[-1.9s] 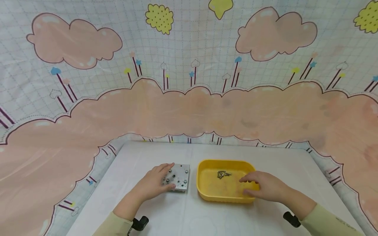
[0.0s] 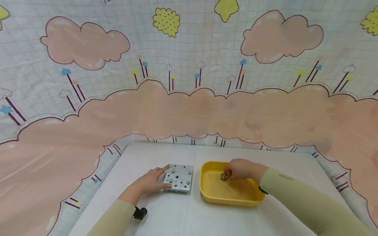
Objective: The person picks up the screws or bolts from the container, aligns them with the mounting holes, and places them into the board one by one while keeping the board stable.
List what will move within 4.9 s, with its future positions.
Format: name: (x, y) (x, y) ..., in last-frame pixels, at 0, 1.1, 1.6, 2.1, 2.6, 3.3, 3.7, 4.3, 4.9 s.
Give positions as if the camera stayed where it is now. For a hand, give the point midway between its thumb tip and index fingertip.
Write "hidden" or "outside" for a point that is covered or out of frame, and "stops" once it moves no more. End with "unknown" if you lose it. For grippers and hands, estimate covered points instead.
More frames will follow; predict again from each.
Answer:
thick silver bolt: hidden hidden hidden (224, 175) (223, 171) (210, 165) (198, 165) (185, 168) (178, 173)
right hand: (223, 179) (221, 180) (222, 181) (221, 177) (218, 172) (204, 165) (193, 165) (181, 168) (174, 173)

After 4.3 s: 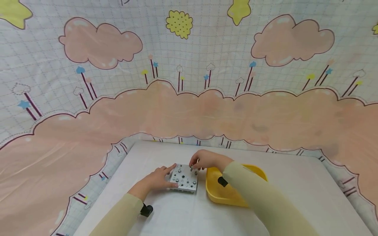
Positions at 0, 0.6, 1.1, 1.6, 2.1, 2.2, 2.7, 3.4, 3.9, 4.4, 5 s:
thick silver bolt: (191, 168) (184, 173) stops
right hand: (187, 168) (180, 173) (179, 175) (178, 177) (179, 174) (180, 173) (192, 169) (225, 172) (232, 179) stops

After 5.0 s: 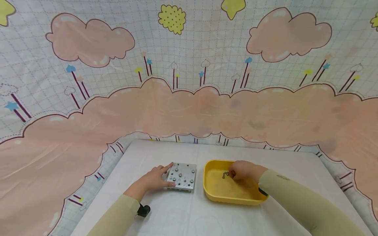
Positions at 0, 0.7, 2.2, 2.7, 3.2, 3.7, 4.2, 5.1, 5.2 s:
thin metal screw: (232, 174) (230, 172) (208, 157) (194, 159) (183, 159) (178, 163) stops
right hand: (229, 179) (228, 179) (202, 162) (190, 160) (179, 159) (174, 162) (174, 163) (173, 158) (173, 156)

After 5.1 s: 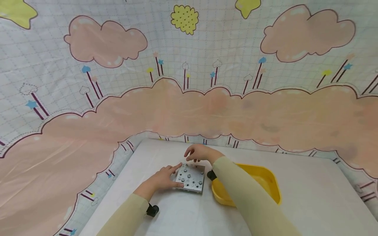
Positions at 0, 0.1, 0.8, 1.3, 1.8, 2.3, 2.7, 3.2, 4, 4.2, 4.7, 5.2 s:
thin metal screw: hidden hidden hidden hidden hidden hidden hidden (230, 177) (227, 168) (223, 163) (208, 161) (198, 160)
right hand: (182, 158) (182, 157) (201, 157) (222, 167) (229, 177) (229, 180) (228, 180) (227, 179) (221, 171) (217, 167) (203, 161) (194, 159)

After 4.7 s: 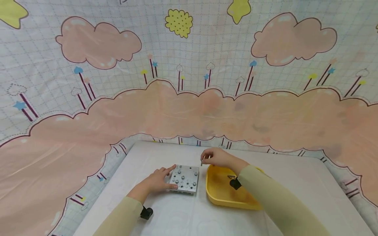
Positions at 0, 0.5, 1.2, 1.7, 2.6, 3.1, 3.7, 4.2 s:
thin metal screw: (202, 162) (193, 161) (190, 165) stops
right hand: (198, 162) (188, 160) (186, 164) (187, 167) (192, 161) (209, 167) (228, 175) (232, 179)

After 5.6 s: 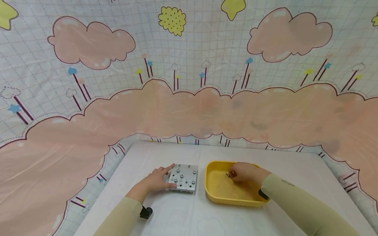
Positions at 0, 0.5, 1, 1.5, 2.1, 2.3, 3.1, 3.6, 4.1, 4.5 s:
thin metal screw: (232, 173) (228, 170) (221, 160) (201, 159) (185, 158) (181, 160) (177, 163) stops
right hand: (229, 179) (225, 175) (216, 165) (196, 161) (179, 161) (176, 162) (172, 165) (172, 165) (171, 165) (172, 160)

